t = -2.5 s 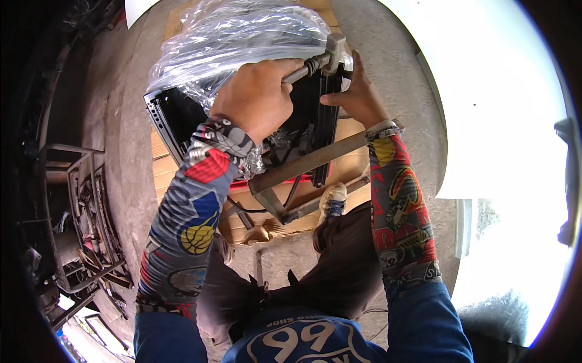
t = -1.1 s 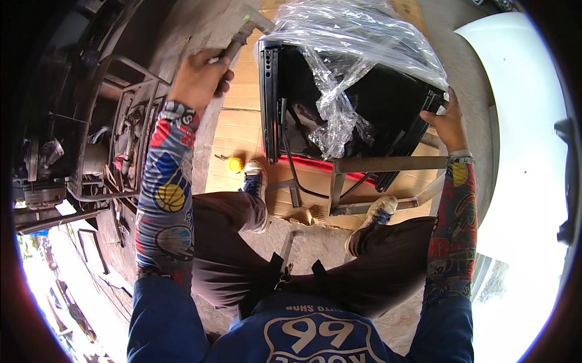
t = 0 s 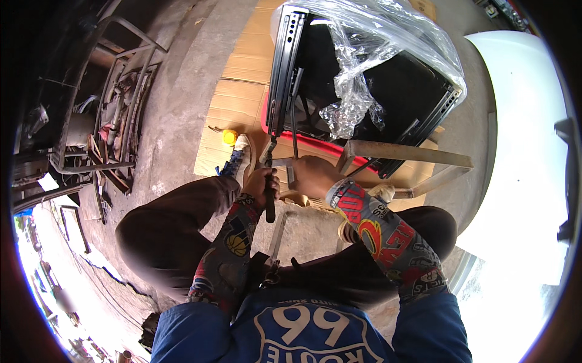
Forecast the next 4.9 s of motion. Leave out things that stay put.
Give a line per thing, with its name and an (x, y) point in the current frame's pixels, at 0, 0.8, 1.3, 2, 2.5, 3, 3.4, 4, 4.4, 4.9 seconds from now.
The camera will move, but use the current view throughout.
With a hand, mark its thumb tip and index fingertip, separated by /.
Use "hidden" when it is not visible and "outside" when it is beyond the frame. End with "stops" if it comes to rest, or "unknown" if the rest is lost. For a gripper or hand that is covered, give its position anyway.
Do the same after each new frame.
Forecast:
metal hammer with dark handle: (269, 168) (309, 188) (312, 184) (308, 183) (306, 185) (302, 156) (339, 125) (326, 113) (319, 114) (317, 110)
left hand: (271, 170)/(275, 172) (314, 195)/(313, 187) (315, 194)/(317, 188) (313, 191)/(315, 191) (308, 197)/(309, 184) (300, 174)/(294, 173) (332, 146)/(334, 121) (327, 129)/(326, 114) (324, 126)/(322, 114) (318, 125)/(318, 111)
right hand: (296, 184)/(303, 175) (474, 94)/(482, 93) (462, 84)/(468, 83) (484, 101)/(491, 97) (504, 112)/(506, 109) (492, 103)/(496, 101) (460, 100)/(467, 102) (422, 103)/(434, 112) stops

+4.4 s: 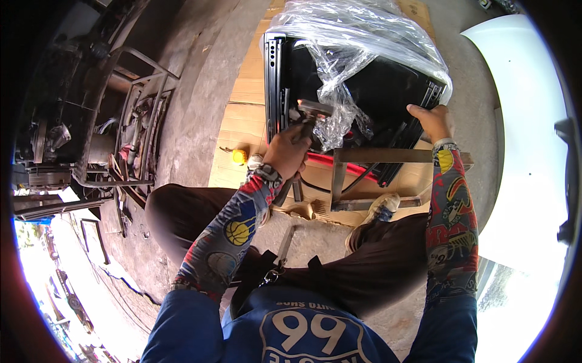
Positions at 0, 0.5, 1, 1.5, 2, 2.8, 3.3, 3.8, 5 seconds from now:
metal hammer with dark handle: (306, 129) (305, 126) (284, 131) (279, 203) (316, 199) (318, 199) (318, 199) (319, 198) hidden
left hand: (311, 139)/(311, 129) (306, 139)/(307, 126) (288, 139)/(286, 140) (282, 212)/(281, 215) (319, 200)/(318, 209) (323, 203)/(322, 210) (323, 204)/(323, 212) (323, 204)/(321, 213) (309, 182)/(310, 190)
right hand: (411, 106)/(425, 110) (410, 105)/(427, 112) (412, 108)/(426, 114) (413, 105)/(423, 109) (411, 107)/(418, 103) (414, 109)/(416, 101) (414, 108)/(416, 101) (413, 110)/(418, 107) (415, 110)/(419, 108)

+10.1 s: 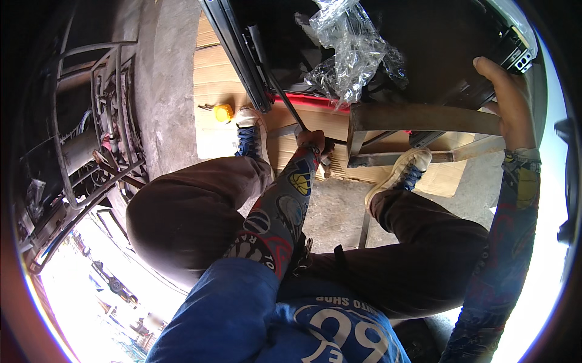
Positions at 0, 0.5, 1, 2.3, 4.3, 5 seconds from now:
metal hammer with dark handle: hidden hidden hidden hidden (304, 177) (259, 160)
black U-shaped seat adjuster bar: (336, 141) (335, 141) (335, 143) (320, 134) (342, 150) (342, 147)
left hand: (320, 131)/(324, 135) (321, 133)/(324, 136) (320, 132)/(324, 138) (330, 127)/(331, 130) (302, 187)/(296, 180) (264, 157)/(264, 167)
right hand: (479, 59)/(482, 57) (480, 60)/(485, 59) (481, 59)/(483, 57) (282, 118)/(294, 107) (312, 142)/(314, 131) (310, 148)/(314, 134)

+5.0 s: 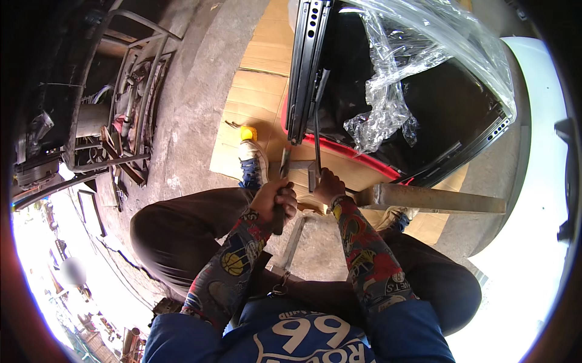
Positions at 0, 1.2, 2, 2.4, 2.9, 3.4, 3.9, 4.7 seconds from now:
metal hammer with dark handle: (282, 181) (286, 182) (268, 159) (221, 48) outside outside (223, 1) (243, 3)
left hand: (287, 180)/(286, 188) (296, 183)/(288, 192) (270, 174)/(273, 179) (206, 85)/(206, 69) (219, 27)/outside (222, 20)/outside (200, 32)/(205, 2) (212, 40)/(219, 14)
right hand: (318, 185)/(323, 174) (314, 189)/(321, 178) (313, 180)/(323, 173) (313, 177)/(319, 178) (325, 176)/(327, 177) (327, 176)/(329, 176) (315, 190)/(327, 180) (320, 188)/(327, 178)

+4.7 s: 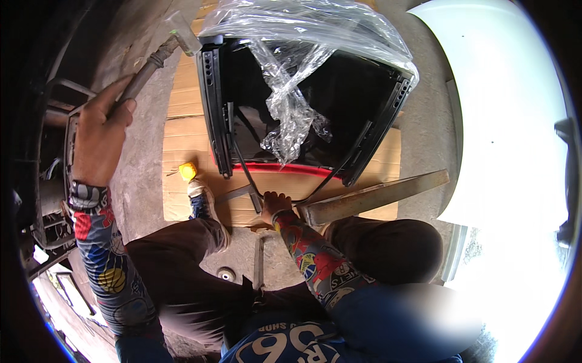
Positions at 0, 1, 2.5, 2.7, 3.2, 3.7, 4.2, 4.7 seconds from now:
metal hammer with dark handle: (150, 67) (240, 228) (232, 214) (234, 212) (230, 215) (231, 214) (231, 215) (228, 201)
left hand: (133, 105)/(134, 81) (240, 218)/(242, 221) (236, 213)/(239, 221) (233, 211)/(238, 221) (235, 212)/(239, 220) (229, 211)/(236, 216) (232, 209)/(237, 216) (231, 207)/(234, 214)
right hand: (265, 208)/(269, 197) (268, 209)/(271, 199) (257, 221)/(267, 195) (260, 220)/(269, 195) (263, 223)/(269, 196) (271, 217)/(272, 192) stops

